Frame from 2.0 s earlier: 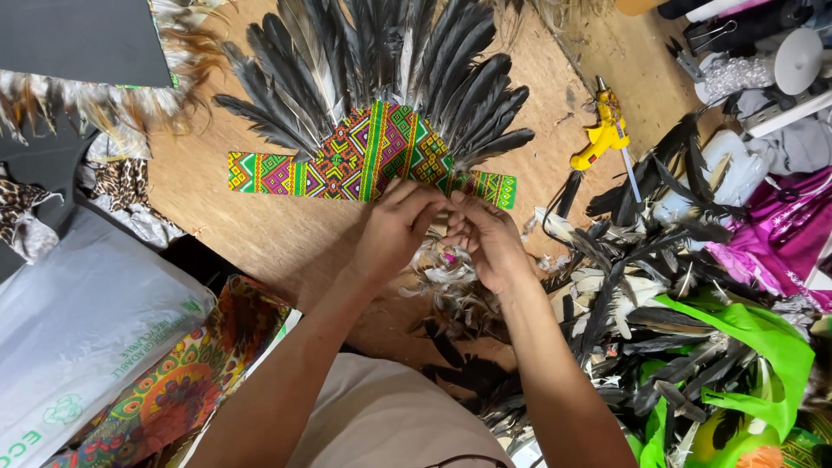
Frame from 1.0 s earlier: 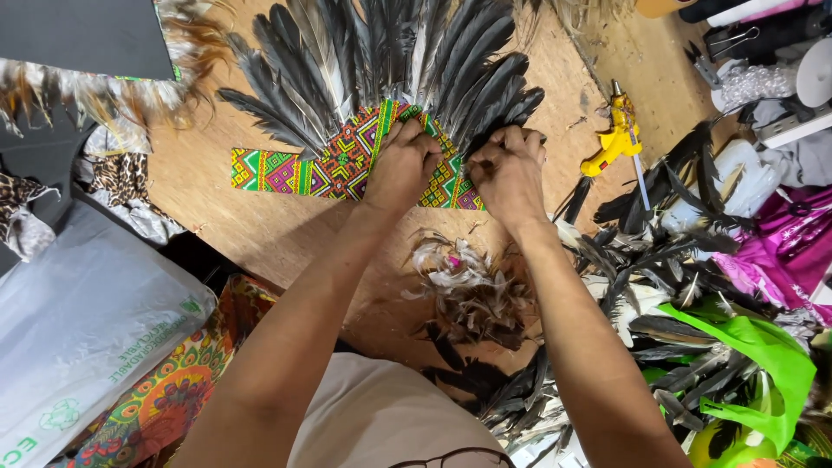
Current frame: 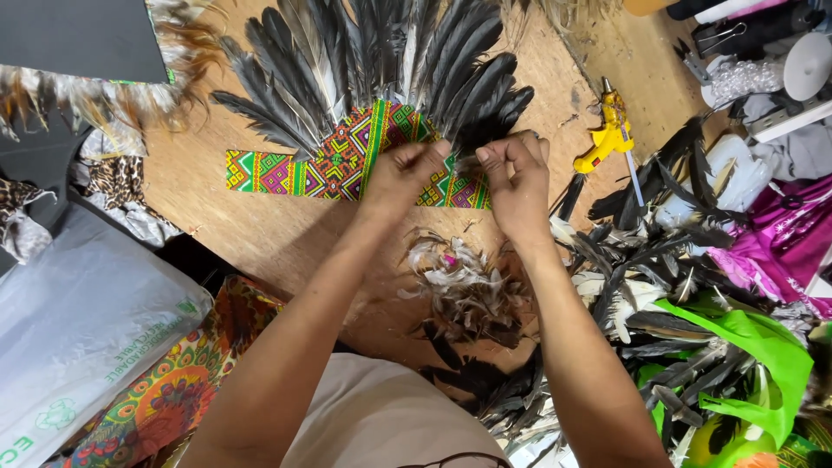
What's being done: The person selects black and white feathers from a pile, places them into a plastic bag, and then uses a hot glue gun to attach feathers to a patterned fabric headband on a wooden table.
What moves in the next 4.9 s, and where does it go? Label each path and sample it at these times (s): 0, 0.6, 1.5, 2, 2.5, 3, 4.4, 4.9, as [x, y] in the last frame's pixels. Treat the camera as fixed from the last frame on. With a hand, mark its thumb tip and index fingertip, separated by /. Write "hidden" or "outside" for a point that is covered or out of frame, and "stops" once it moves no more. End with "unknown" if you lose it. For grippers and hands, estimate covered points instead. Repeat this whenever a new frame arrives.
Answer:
small white and brown feather: hidden hidden hidden hidden [475, 290] [462, 263] [462, 155] hidden
left hand: [445, 143]/[446, 156] [458, 149]/[456, 147] [415, 166]/[415, 165] [416, 236]/[410, 222] [458, 290]/[461, 272] [451, 261]/[451, 256] [410, 224]/[412, 217] [450, 279]/[452, 271]
right hand: [480, 149]/[482, 157] [467, 156]/[474, 154] [463, 164]/[468, 159] [508, 259]/[511, 259] [478, 287]/[475, 280] [467, 279]/[476, 259] [516, 190]/[523, 195] [479, 289]/[479, 288]

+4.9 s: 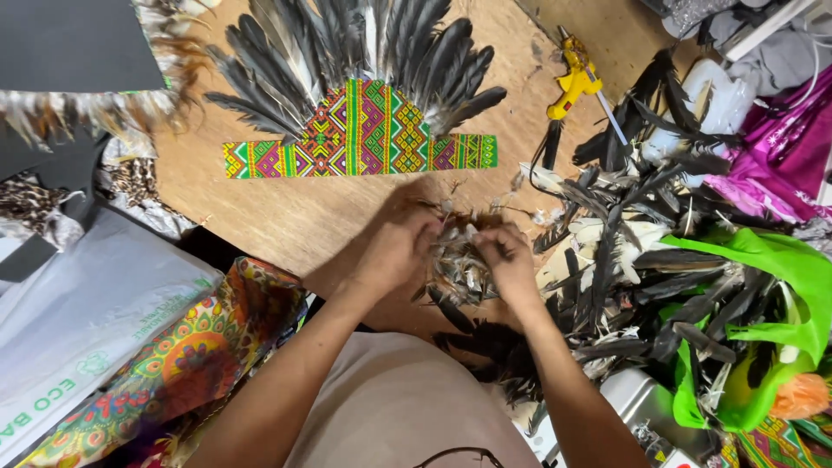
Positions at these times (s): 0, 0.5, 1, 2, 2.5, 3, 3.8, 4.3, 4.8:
small white and brown feather: [471, 234] [450, 212] [428, 136] [439, 118] hidden hidden hidden hidden hidden
left hand: [441, 226]/[443, 222] [446, 209]/[448, 210] [422, 151]/[426, 149] [397, 160]/[403, 154] [405, 211]/[401, 216] [397, 241]/[391, 242] [443, 229]/[449, 220] [427, 240]/[418, 237] [497, 299]/[490, 296]
right hand: [474, 240]/[475, 240] [467, 229]/[467, 212] [445, 139]/[443, 138] [447, 121]/[450, 117] [529, 220]/[531, 218] [444, 216]/[451, 206] [485, 236]/[477, 236] [479, 295]/[487, 294] [516, 276]/[508, 280]

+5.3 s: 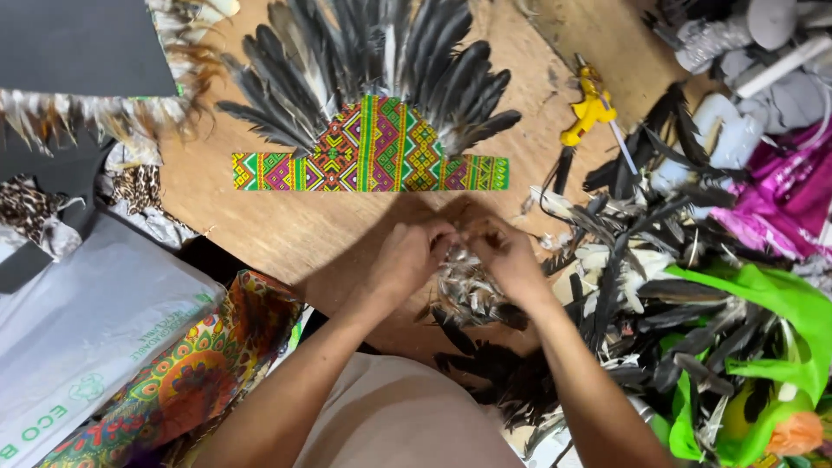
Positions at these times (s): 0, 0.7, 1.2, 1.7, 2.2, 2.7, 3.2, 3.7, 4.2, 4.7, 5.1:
yellow hot glue gun: [593, 109] [593, 109] [593, 109] [593, 109] [593, 109] [593, 109] [594, 96] [509, 116] [473, 121] [469, 111] [476, 113]
small fluffy gray-brown feather: [460, 239] [448, 137] [446, 135] [443, 130] [442, 131] [448, 124] hidden hidden hidden hidden hidden
left hand: [459, 235]/[463, 229] [419, 158]/[421, 156] [419, 157]/[420, 156] [418, 156]/[420, 153] [418, 155]/[419, 151] [439, 169]/[440, 169] [391, 136]/[391, 139] stops
right hand: [465, 241]/[462, 236] [452, 138]/[455, 134] [452, 137]/[452, 134] [454, 133]/[453, 128] [451, 131]/[452, 129] [456, 168]/[455, 161] [579, 115]/[592, 112] [501, 133]/[510, 121] [465, 143]/[480, 134] [458, 133]/[472, 126] [467, 138]/[476, 122]

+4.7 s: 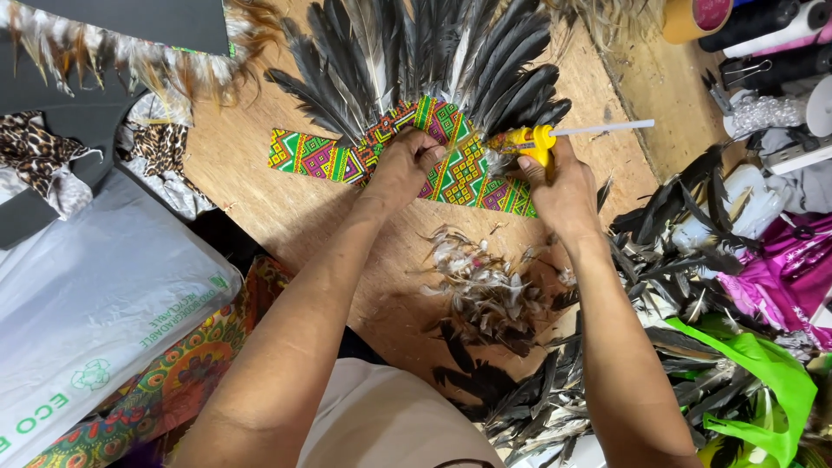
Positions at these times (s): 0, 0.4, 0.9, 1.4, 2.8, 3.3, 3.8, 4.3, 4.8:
yellow hot glue gun: [532, 142] [538, 145] [528, 141] [584, 131] [615, 185] stops
left hand: [437, 147]/[438, 151] [437, 147]/[438, 152] [439, 147]/[438, 151] [441, 146]/[439, 151] [443, 145]/[447, 142] [442, 143]/[447, 140] [444, 149]/[448, 142] [447, 277]/[447, 275] [443, 331]/[449, 316]
right hand: [519, 162]/[531, 156] [525, 169]/[535, 153] [520, 163]/[529, 152] [576, 144]/[573, 145] [495, 144]/[494, 144] [484, 152]/[490, 151] [620, 237]/[625, 239] [516, 339]/[517, 340] [462, 323]/[459, 316]

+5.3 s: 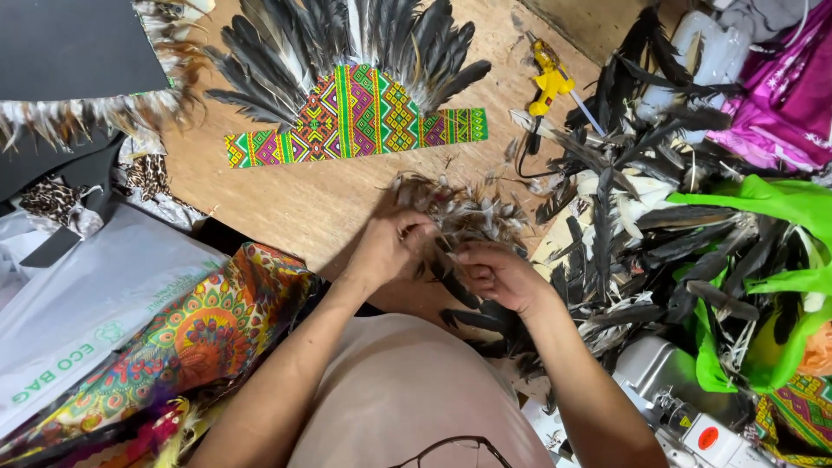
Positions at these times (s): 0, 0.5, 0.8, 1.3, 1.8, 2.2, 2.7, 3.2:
small brown feather with white base: [445, 243] [420, 186] [407, 91] [409, 84] [420, 86] stops
left hand: [431, 229]/[433, 224] [417, 182]/[420, 174] [392, 122]/[394, 116] [385, 126]/[375, 123] [383, 117]/[374, 117] [389, 175]/[393, 171] [425, 256]/[424, 247] [477, 227]/[470, 231]
right hand: [457, 254]/[467, 259] [420, 178]/[418, 172] [413, 95]/[409, 99] [408, 86]/[413, 87] [465, 92]/[467, 85] [517, 235]/[517, 233] [469, 217]/[469, 211] [486, 241]/[485, 234]

